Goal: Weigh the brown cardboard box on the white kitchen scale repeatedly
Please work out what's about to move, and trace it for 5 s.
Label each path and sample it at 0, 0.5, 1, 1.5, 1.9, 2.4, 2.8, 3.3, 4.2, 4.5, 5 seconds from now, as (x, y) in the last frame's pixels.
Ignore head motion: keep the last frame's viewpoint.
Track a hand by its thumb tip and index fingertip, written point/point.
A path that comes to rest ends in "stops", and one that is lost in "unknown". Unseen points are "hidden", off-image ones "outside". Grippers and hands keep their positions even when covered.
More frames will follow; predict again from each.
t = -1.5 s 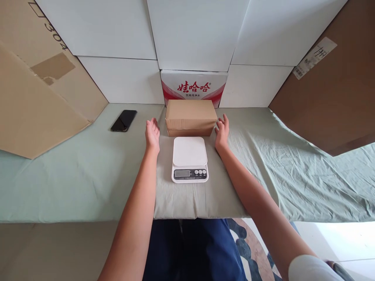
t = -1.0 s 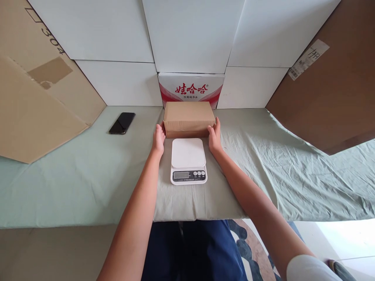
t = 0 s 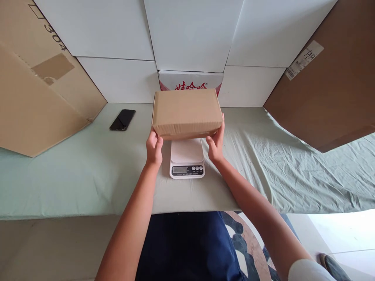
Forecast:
small brown cardboard box: (187, 114) (191, 137) (191, 136) (191, 135) (191, 135) (191, 136) (191, 136) (187, 115) stops
left hand: (160, 138)/(163, 125) (160, 165)/(166, 149) (161, 160)/(165, 144) (161, 160)/(166, 145) (161, 159)/(166, 144) (148, 158)/(148, 138) (152, 158)/(160, 140) (158, 119)/(167, 117) (143, 120)/(151, 113) (146, 120)/(156, 114) (151, 121)/(163, 116)
right hand: (207, 137)/(220, 114) (214, 159)/(220, 138) (211, 156)/(216, 138) (211, 156)/(215, 139) (211, 156)/(216, 138) (220, 153)/(227, 134) (217, 151)/(219, 134) (205, 122)/(208, 109) (223, 118)/(223, 115) (221, 118)/(220, 114) (214, 118)/(213, 114)

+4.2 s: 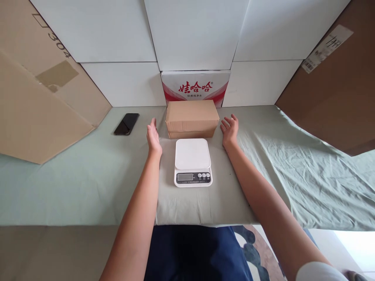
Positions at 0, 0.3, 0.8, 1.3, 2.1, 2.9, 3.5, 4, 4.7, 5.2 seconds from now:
small brown cardboard box: (192, 119) (192, 119) (192, 119) (192, 119) (192, 118) (194, 121) (196, 142) stops
left hand: (146, 125)/(154, 116) (149, 124)/(160, 116) (154, 125)/(167, 118) (158, 124)/(169, 119) (160, 124)/(172, 121) (161, 147)/(169, 133) (157, 175)/(167, 150) (157, 166)/(166, 146) stops
right hand: (231, 119)/(231, 115) (229, 118)/(228, 115) (222, 120)/(220, 115) (222, 119)/(218, 117) (214, 124)/(208, 123) (217, 141)/(214, 130) (222, 157)/(219, 147) (220, 159)/(218, 150) (220, 159)/(220, 147) (223, 159)/(223, 142)

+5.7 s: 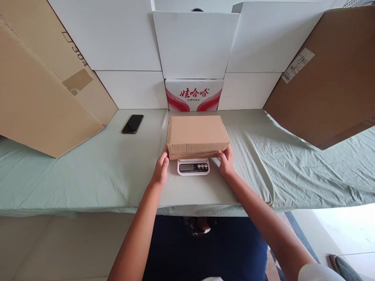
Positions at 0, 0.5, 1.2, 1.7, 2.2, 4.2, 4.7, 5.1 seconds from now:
small brown cardboard box: (197, 137) (197, 137) (197, 136) (196, 137) (199, 119) (192, 119) stops
left hand: (166, 157)/(172, 143) (160, 156)/(163, 140) (165, 157)/(171, 144) (164, 158)/(169, 143) (170, 136)/(173, 125) (167, 123)/(174, 122) (169, 125)/(176, 127) unknown
right hand: (217, 150)/(215, 141) (228, 144)/(233, 130) (219, 153)/(216, 141) (224, 153)/(226, 136) (220, 135)/(226, 116) (210, 125)/(213, 115) (209, 125)/(207, 121) (208, 126)/(207, 120)

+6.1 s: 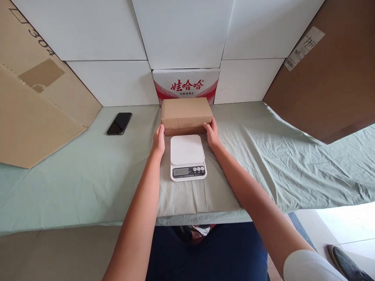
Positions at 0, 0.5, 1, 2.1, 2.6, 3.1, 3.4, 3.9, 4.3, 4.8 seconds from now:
small brown cardboard box: (186, 116) (186, 116) (187, 111) (189, 137) stops
left hand: (160, 124)/(169, 125) (161, 124)/(169, 124) (158, 130)/(164, 122) (155, 166)/(161, 147) (155, 166)/(161, 147) (149, 166)/(151, 144) stops
right hand: (204, 123)/(203, 116) (203, 123)/(203, 115) (205, 128)/(211, 111) (210, 155)/(220, 131) (211, 154)/(219, 132) (225, 148)/(232, 130) (225, 147)/(229, 131) (224, 147)/(227, 130) unknown

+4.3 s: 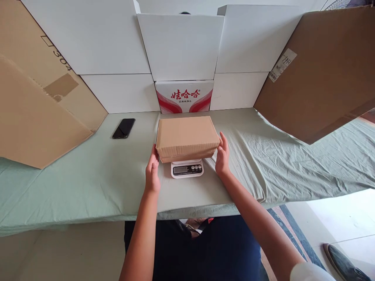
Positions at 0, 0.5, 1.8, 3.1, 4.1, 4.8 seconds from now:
small brown cardboard box: (187, 138) (187, 138) (187, 138) (185, 121) stops

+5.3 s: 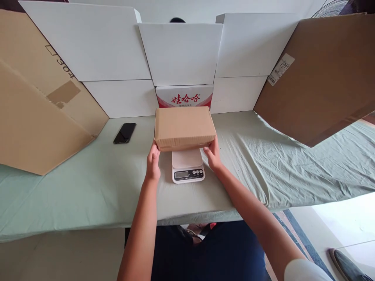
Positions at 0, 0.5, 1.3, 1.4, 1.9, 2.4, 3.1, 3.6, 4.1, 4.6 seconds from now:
small brown cardboard box: (185, 129) (188, 141) stops
left hand: (155, 152)/(161, 136) (155, 172)/(162, 152) (155, 172)/(163, 153) (155, 172)/(163, 152) (156, 171)/(162, 152) (156, 170)/(162, 151) (152, 171)/(156, 149) (153, 170)/(159, 150) stops
right hand: (204, 146)/(209, 128) (207, 159)/(211, 140) (207, 160)/(212, 142) (207, 160)/(212, 142) (207, 160)/(212, 142) (208, 160)/(211, 143) (214, 156)/(221, 139) (213, 156)/(219, 139) (214, 155)/(219, 139) (212, 156)/(214, 139)

